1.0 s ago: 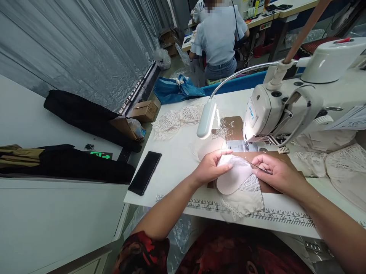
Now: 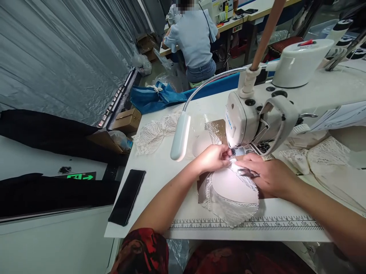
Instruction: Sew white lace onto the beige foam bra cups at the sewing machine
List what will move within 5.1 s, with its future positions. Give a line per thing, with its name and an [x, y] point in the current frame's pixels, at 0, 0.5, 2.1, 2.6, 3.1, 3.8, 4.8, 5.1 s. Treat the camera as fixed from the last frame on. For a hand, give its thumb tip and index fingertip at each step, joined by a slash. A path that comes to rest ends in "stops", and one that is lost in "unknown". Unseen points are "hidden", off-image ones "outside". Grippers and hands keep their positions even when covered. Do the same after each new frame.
beige foam bra cup with white lace: [230, 193] [232, 189] [228, 187] [228, 184] [228, 186] [222, 181] [222, 175] [222, 176]
black thread snips: [247, 173] [244, 173] [240, 170] [241, 169] [246, 179] [241, 174] stops
left hand: [229, 164]/[230, 160] [227, 160]/[231, 157] [230, 163]/[228, 161] [230, 160]/[227, 159] [236, 168]/[234, 164] [227, 163]/[230, 158] [226, 166]/[233, 164] [224, 167]/[234, 164]
right hand: [246, 172]/[238, 168] [247, 168]/[235, 162] [246, 163]/[235, 156] [247, 163]/[237, 157] [248, 172]/[237, 170] [251, 167]/[239, 164] [251, 167]/[239, 163] unknown

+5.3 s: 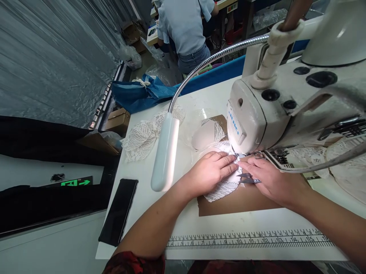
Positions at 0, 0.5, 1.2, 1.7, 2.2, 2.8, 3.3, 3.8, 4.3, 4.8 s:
beige foam bra cup with white lace: [225, 181] [223, 171] [226, 165] [236, 202] [293, 236] [291, 242] stops
beige foam bra cup with white lace: [207, 135] [207, 135] [207, 135] [208, 137] [215, 200] [220, 221] [220, 218] [221, 223] [220, 218] [220, 219]
black thread snips: [248, 179] [247, 177] [254, 182] [249, 214] [276, 194] [241, 182] [244, 186] [239, 185] [236, 183] [238, 179]
left hand: [227, 173]/[238, 165] [225, 166]/[237, 158] [231, 175]/[225, 157] [208, 139]/[210, 125] [212, 177]/[208, 177] [233, 197]/[224, 187] [233, 199]/[231, 196] [225, 213]/[229, 195] [220, 199]/[220, 178] [228, 196]/[227, 191]
right hand: [253, 172]/[238, 164] [255, 170]/[241, 164] [262, 178]/[237, 170] [258, 211]/[234, 213] [252, 195]/[242, 181] [228, 189]/[229, 190] [234, 191]/[230, 185] [229, 190]/[232, 189] [224, 190]/[231, 191] [234, 181]/[226, 172]

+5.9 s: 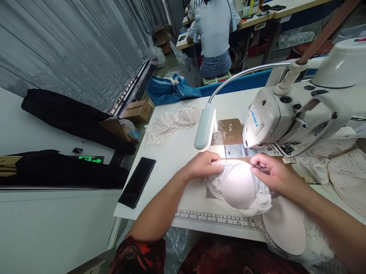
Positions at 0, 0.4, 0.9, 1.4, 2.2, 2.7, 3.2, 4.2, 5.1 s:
beige foam bra cup with white lace: [286, 227] [286, 227] [286, 227] [286, 227] [286, 227] [250, 216] [211, 204] hidden hidden
beige foam bra cup with white lace: [238, 186] [237, 178] [240, 171] [235, 166] [231, 157] [223, 168] [178, 178] hidden hidden
black thread snips: [260, 168] [259, 173] [255, 171] [254, 170] [261, 174] [249, 172] [235, 171] [322, 233] outside
left hand: [226, 169]/[221, 170] [235, 160]/[236, 155] [245, 173]/[248, 162] [239, 169]/[247, 156] [234, 163]/[242, 150] [221, 165]/[223, 158] [173, 168]/[173, 166] unknown
right hand: [250, 168]/[251, 170] [259, 173]/[247, 167] [264, 171]/[250, 165] [263, 168]/[250, 163] [263, 173]/[252, 162] unknown

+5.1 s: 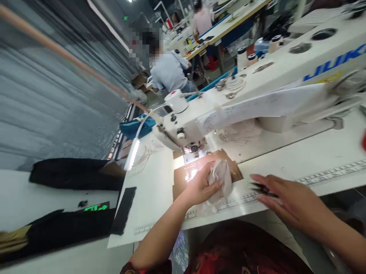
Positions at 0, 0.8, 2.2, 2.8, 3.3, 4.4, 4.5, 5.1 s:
black thread snips: [264, 190] [262, 169] stops
beige foam bra cup with loose lace: [220, 179] [169, 222] [183, 218] [183, 245] [187, 216] [181, 220] [181, 220] [180, 212]
left hand: [222, 182]/[219, 166] [156, 207]/[166, 211] [182, 244]/[180, 201] [168, 264]/[171, 203] [175, 216]/[180, 213] [177, 217]/[181, 211] [177, 213]/[181, 211] [177, 208]/[183, 207]
right hand: [260, 195]/[249, 177] [171, 204]/[171, 203] [185, 247]/[190, 244] [180, 246]/[187, 246] [185, 211]/[189, 189] [181, 208]/[189, 216] [181, 207]/[190, 215] [180, 202]/[190, 206]

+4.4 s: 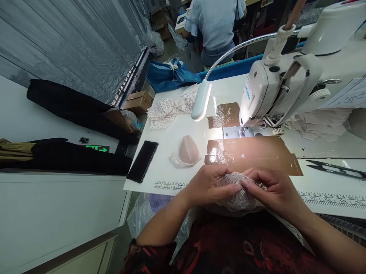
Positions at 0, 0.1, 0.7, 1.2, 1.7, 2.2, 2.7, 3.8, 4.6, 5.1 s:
beige foam bra cup with loose lace: [239, 193] [238, 193] [244, 185] [215, 130] [230, 147] [227, 142] [225, 141] [224, 136] [211, 146] [208, 145]
beige foam bra cup with loose lace: [188, 151] [188, 151] [188, 151] [188, 151] [188, 151] [188, 151] [188, 151] [188, 151] [182, 162] [240, 194]
left hand: [241, 190]/[235, 183] [240, 185]/[235, 183] [252, 182]/[244, 181] [223, 137]/[219, 145] [248, 153]/[243, 160] [240, 141]/[243, 138] [238, 188]/[242, 184] [233, 138]/[237, 131] [168, 157]/[171, 162] [222, 159]/[221, 156]
right hand: [242, 181]/[247, 192] [242, 180]/[247, 191] [247, 175]/[253, 182] [268, 150]/[263, 152] [252, 153]/[246, 155] [256, 145]/[243, 142] [259, 140]/[247, 139] [255, 145]/[242, 140] [248, 153]/[240, 147] [249, 191]/[228, 182]

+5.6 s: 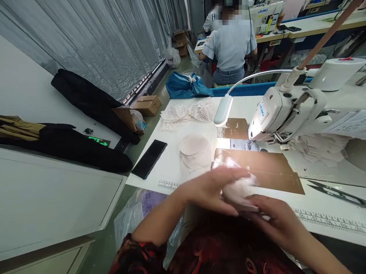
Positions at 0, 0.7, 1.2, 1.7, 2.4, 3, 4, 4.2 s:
beige foam bra cup with loose lace: [240, 190] [254, 202] [242, 194] [245, 190] [244, 202] [247, 198] [230, 153] [232, 154]
left hand: [233, 214]/[247, 176] [236, 200]/[232, 164] [224, 184]/[225, 183] [229, 196]/[227, 198] [247, 195]/[245, 192] [254, 184]/[249, 188] [255, 167]/[247, 167] [254, 159]/[253, 161]
right hand: [255, 211]/[249, 212] [247, 194]/[243, 192] [265, 176]/[252, 183] [264, 179]/[269, 187] [249, 185]/[253, 194] [251, 182]/[252, 186] [261, 163]/[252, 167] [260, 165]/[252, 167]

